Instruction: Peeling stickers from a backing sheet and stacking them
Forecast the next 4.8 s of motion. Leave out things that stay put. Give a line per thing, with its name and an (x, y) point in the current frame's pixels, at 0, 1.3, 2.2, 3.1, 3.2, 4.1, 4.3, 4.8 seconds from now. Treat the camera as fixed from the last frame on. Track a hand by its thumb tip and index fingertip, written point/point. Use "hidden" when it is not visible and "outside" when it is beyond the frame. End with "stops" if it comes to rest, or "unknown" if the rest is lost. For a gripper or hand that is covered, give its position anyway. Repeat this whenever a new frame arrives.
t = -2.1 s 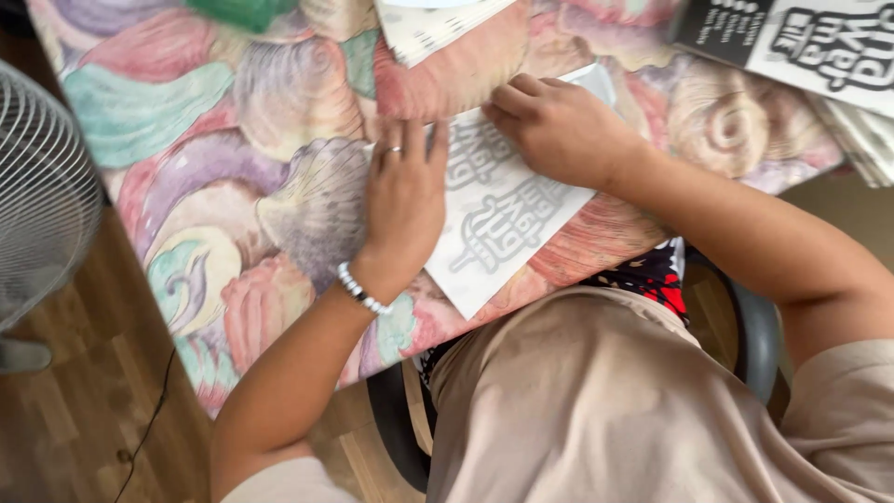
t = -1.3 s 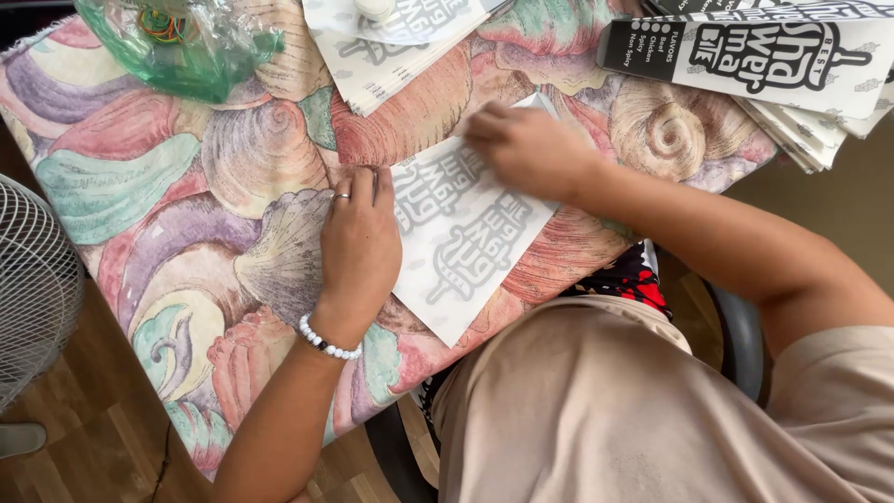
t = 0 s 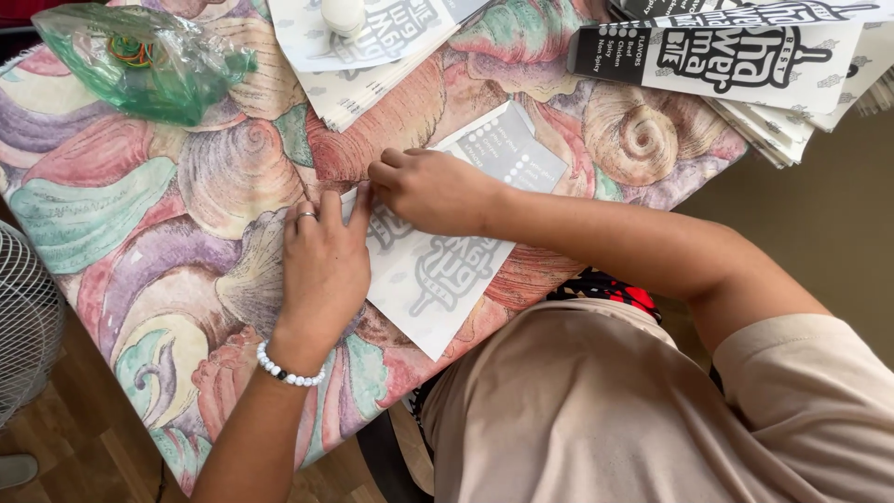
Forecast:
printed shawarma paper wrapper: (447, 240) (450, 224) (469, 118) (474, 194) (455, 209) (485, 190) stops
left hand: (351, 237)/(364, 187) (427, 191)/(407, 164) (383, 278)/(385, 215) (354, 220)/(361, 208) (350, 222)/(359, 213) (410, 280)/(415, 270) (409, 280)/(415, 269) (406, 277)/(406, 274)
right hand: (386, 192)/(393, 192) (511, 117)/(483, 123) (527, 91)/(536, 75) (438, 147)/(442, 145) unknown

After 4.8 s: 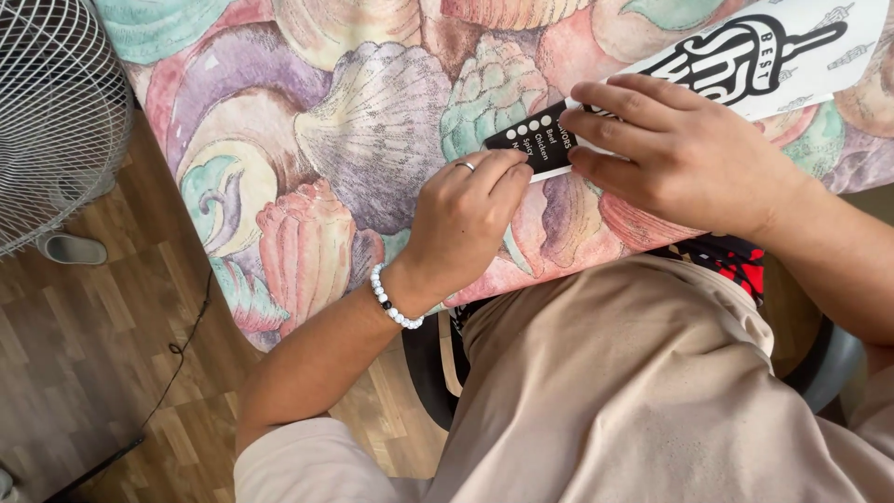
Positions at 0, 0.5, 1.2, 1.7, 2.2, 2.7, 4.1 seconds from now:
printed shawarma paper wrapper: (684, 73) (679, 97) (654, 86) (644, 90) (648, 93) stops
left hand: (525, 173)/(525, 170) (525, 175)/(522, 176) (512, 179)/(521, 177) (512, 175)/(511, 187) (504, 182)/(514, 187) (514, 182)/(524, 182) (526, 168)/(525, 183)
right hand: (577, 163)/(581, 154) (567, 180)/(566, 170) (598, 148)/(571, 161) (589, 158)/(605, 159) (661, 137)/(652, 134) (697, 129)/(689, 125) (736, 105)/(723, 111)

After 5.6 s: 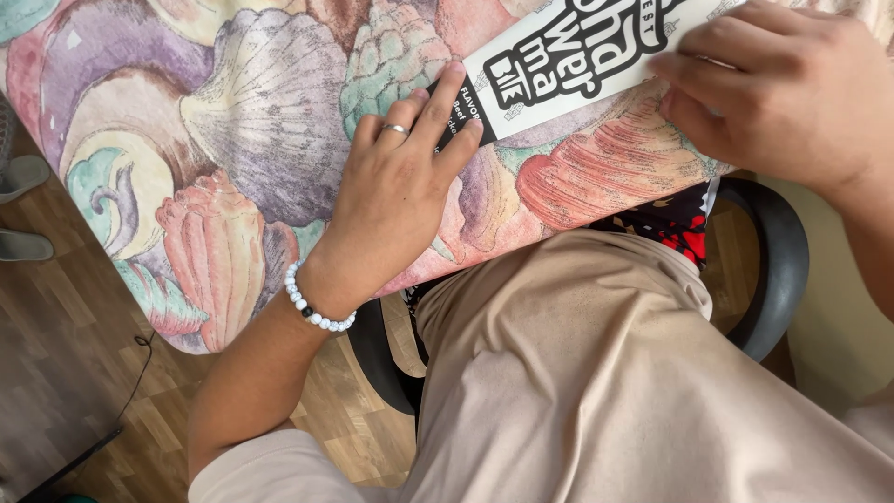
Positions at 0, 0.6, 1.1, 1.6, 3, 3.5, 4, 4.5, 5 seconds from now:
printed shawarma paper wrapper: (573, 59) (622, 24) (561, 60) (567, 55) (574, 51) (565, 58) (553, 66) (569, 60) (566, 65)
left hand: (428, 157)/(471, 130) (421, 161)/(462, 141) (417, 161)/(462, 139) (445, 163)/(515, 118) (448, 152)/(521, 110) (459, 152)/(522, 108) (417, 163)/(462, 128) (418, 163)/(468, 122) (412, 182)/(491, 124)
right hand: (670, 72)/(655, 69) (481, 68)/(513, 82) unknown

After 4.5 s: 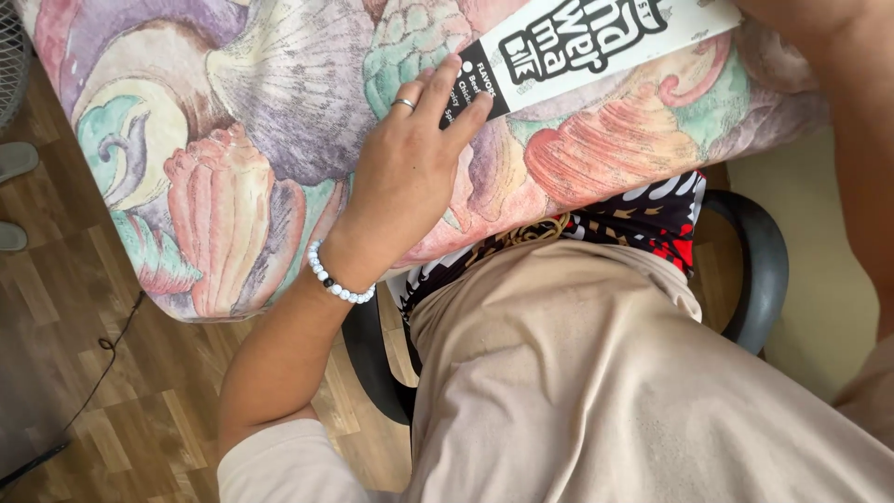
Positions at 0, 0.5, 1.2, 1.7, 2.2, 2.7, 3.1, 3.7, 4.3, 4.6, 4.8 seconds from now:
printed shawarma paper wrapper: (580, 39) (575, 48) (554, 75) (682, 46) outside outside outside hidden hidden hidden hidden
left hand: (434, 131)/(484, 94) (426, 150)/(505, 97) (495, 63)/(476, 57) outside outside outside unknown
right hand: (578, 19)/(624, 26) (618, 117)/(629, 72) (500, 42)/(540, 27) unknown

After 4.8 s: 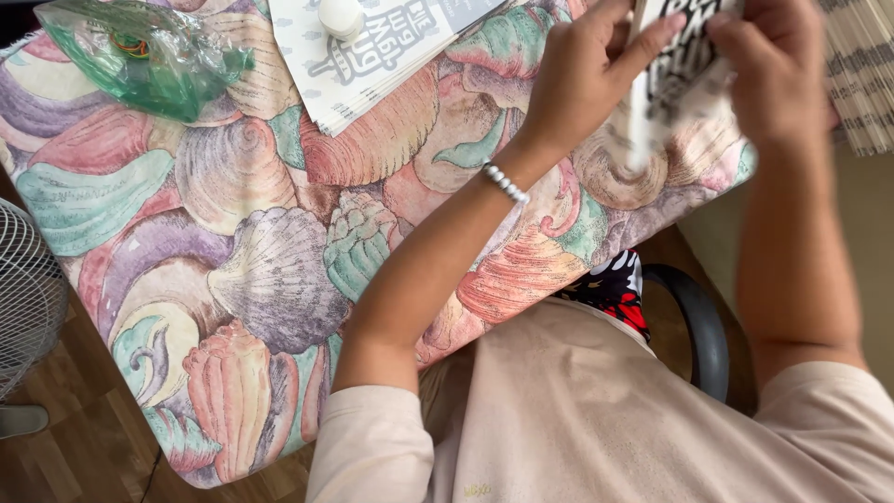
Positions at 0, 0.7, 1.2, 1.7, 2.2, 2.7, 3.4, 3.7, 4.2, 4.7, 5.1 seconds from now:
stack of folded wrappers: (677, 70) (753, 100) (742, 86) (754, 69) (744, 79) (748, 79) (705, 76) (456, 87) stops
printed shawarma paper wrapper: (377, 39) (377, 39) (377, 39) (377, 39) (377, 39) (377, 39) (377, 39) (355, 65) (370, 40) (351, 62) (351, 67)
left hand: (676, 36)/(665, 35) (657, 35)/(660, 43) (684, 25)/(689, 37) (656, 59)/(686, 60) (656, 64)/(697, 71) (684, 54)/(699, 57) (532, 48)/(556, 44) (348, 109)/(333, 76) (326, 104)/(325, 98) (324, 95)/(301, 92) (322, 89)/(319, 88)
right hand: (720, 27)/(718, 26) (779, 80)/(760, 44) (711, 130)/(769, 52) (721, 111)/(707, 93) (717, 113)/(752, 63) (710, 120)/(761, 56) (694, 71)/(742, 46) (382, 98)/(365, 82) (348, 96)/(351, 95) (356, 55)/(376, 58) (357, 66)/(363, 68)

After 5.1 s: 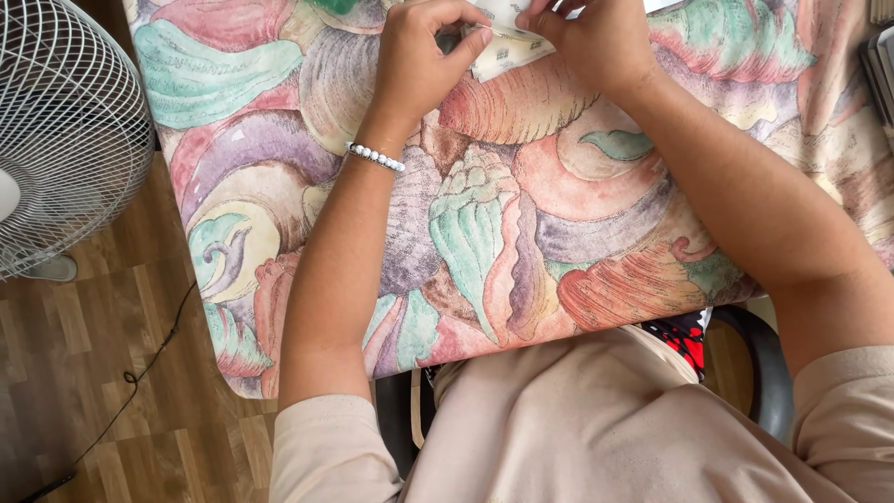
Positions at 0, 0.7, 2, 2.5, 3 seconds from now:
right hand: (522, 15)/(531, 19) (517, 20)/(550, 24) unknown

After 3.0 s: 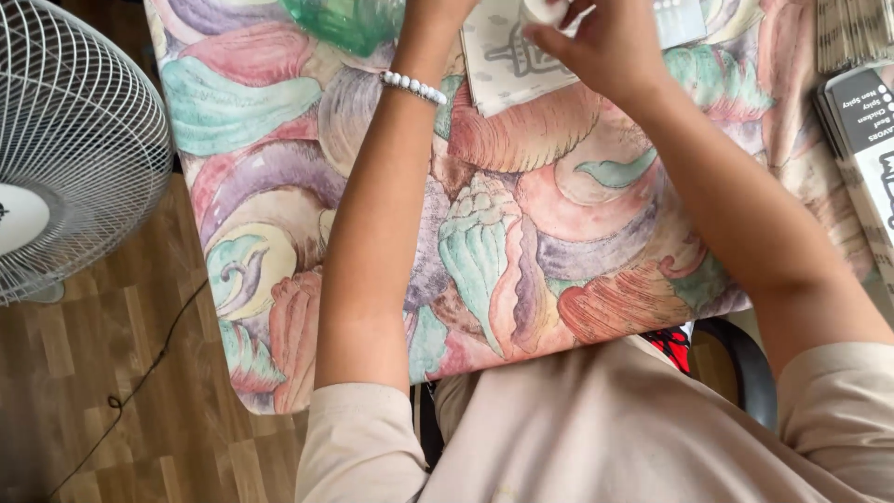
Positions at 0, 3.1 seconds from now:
left hand: outside/(512, 5) (481, 107)/(478, 95)

